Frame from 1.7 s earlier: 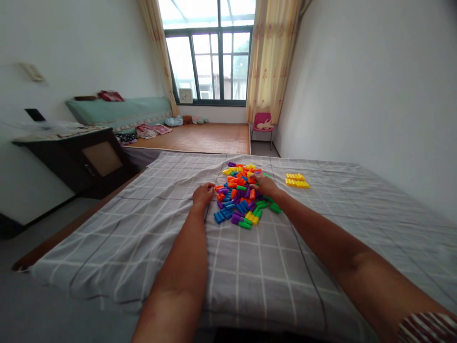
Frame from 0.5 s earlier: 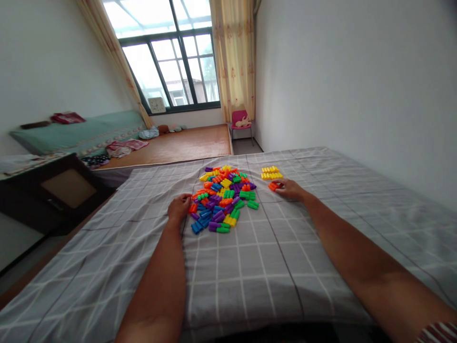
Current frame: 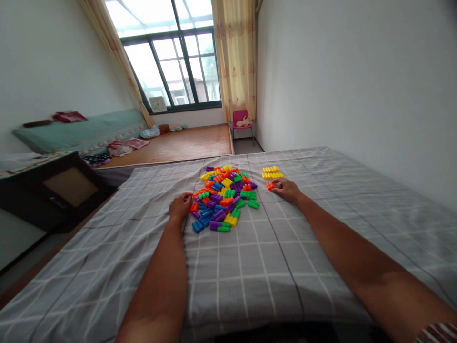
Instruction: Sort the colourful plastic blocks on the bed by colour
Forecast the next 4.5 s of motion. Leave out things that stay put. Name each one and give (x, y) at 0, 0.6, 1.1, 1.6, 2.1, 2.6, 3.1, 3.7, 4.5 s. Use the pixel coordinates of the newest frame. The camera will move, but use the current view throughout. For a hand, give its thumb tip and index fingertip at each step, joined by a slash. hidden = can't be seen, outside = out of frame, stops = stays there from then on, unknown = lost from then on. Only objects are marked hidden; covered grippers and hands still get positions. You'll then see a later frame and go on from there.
orange plastic block: hidden hidden hidden hidden hidden (224, 173) (274, 180) (271, 181) hidden
right hand: (271, 189)/(272, 184) (272, 183)/(273, 180) (221, 193)/(216, 189) (211, 193)/(208, 190) (227, 180)/(223, 179) (222, 178)/(221, 175) (276, 180)/(278, 178) (274, 184)/(271, 180) (260, 181)/(259, 179)

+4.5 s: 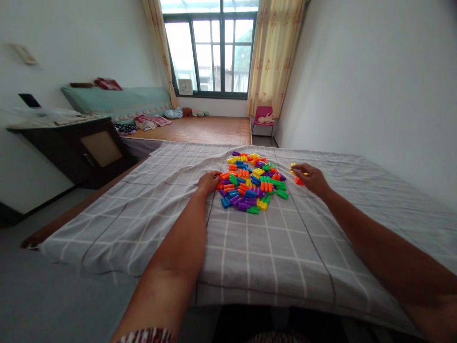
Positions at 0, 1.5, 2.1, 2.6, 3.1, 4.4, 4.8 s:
orange plastic block: hidden (310, 168) (314, 183) (307, 180) stops
right hand: (294, 171)/(291, 169) (306, 162)/(310, 166) (317, 179)/(316, 174) (311, 184)/(309, 180) (329, 174)/(325, 171) (246, 170)/(248, 167) (240, 186)/(237, 179)

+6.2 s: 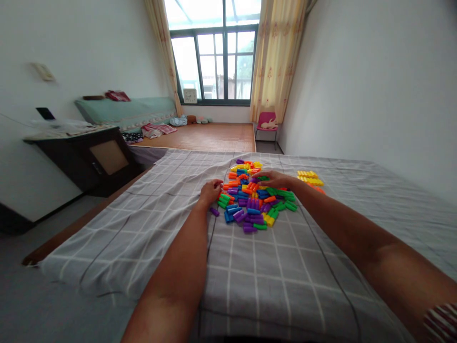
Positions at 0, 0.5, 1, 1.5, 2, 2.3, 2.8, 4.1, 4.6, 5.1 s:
orange plastic block: hidden hidden (253, 166) (246, 163) (304, 160) (331, 187) (323, 187) (315, 186) stops
orange plastic block: hidden hidden hidden hidden (281, 178) (281, 178) (281, 178) (281, 178) (281, 178) (288, 171)
right hand: (259, 185)/(253, 181) (251, 172)/(251, 170) (254, 162)/(255, 162) (248, 166)/(248, 164) (307, 162)/(303, 161) (332, 183)/(328, 186) (328, 191)/(326, 185) (314, 182)/(308, 176) (279, 173)/(277, 172) (291, 172)/(288, 171)

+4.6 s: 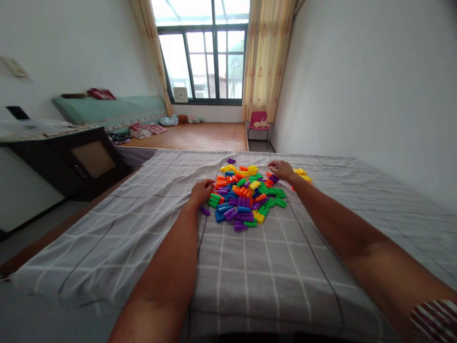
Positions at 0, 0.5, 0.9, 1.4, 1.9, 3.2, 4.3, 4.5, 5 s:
orange plastic block: (270, 174) (277, 170) (320, 183) (320, 189) (314, 188) hidden (311, 187) stops
orange plastic block: hidden hidden hidden hidden hidden (239, 164) (319, 186) stops
right hand: (269, 171)/(268, 170) (280, 170)/(278, 169) (321, 183)/(319, 181) (321, 186)/(320, 188) (317, 189)/(315, 185) (242, 165)/(241, 164) (318, 183)/(318, 182) (319, 183)/(319, 182) (317, 193)/(315, 183)

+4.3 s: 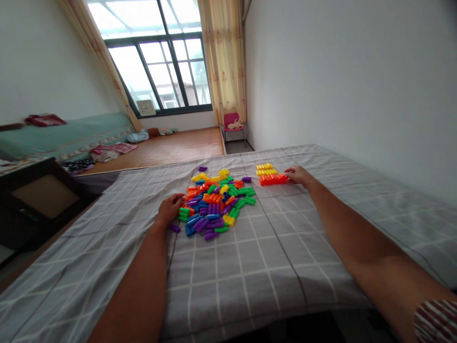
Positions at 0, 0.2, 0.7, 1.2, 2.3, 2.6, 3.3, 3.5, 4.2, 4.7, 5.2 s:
orange plastic block: hidden hidden hidden hidden (223, 176) (295, 171) (290, 180) stops

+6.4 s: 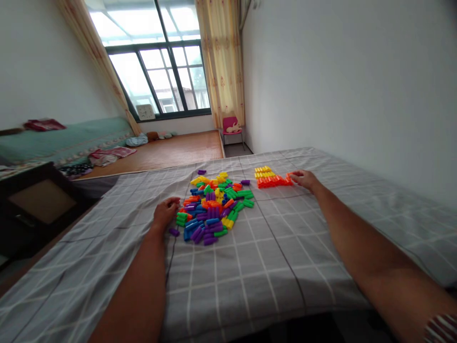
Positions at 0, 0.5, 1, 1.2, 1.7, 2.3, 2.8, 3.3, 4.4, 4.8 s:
orange plastic block: (291, 176) (297, 174) (300, 185) (303, 179) (291, 178) (290, 180) (288, 183) (288, 183) hidden hidden
right hand: (290, 176)/(291, 175) (297, 173)/(299, 174) (304, 186)/(295, 177) (302, 184)/(296, 177) (292, 181)/(289, 176) (290, 179)/(288, 178) (246, 187)/(243, 184) (208, 204)/(206, 201) (267, 190)/(269, 189) (270, 197)/(269, 192)

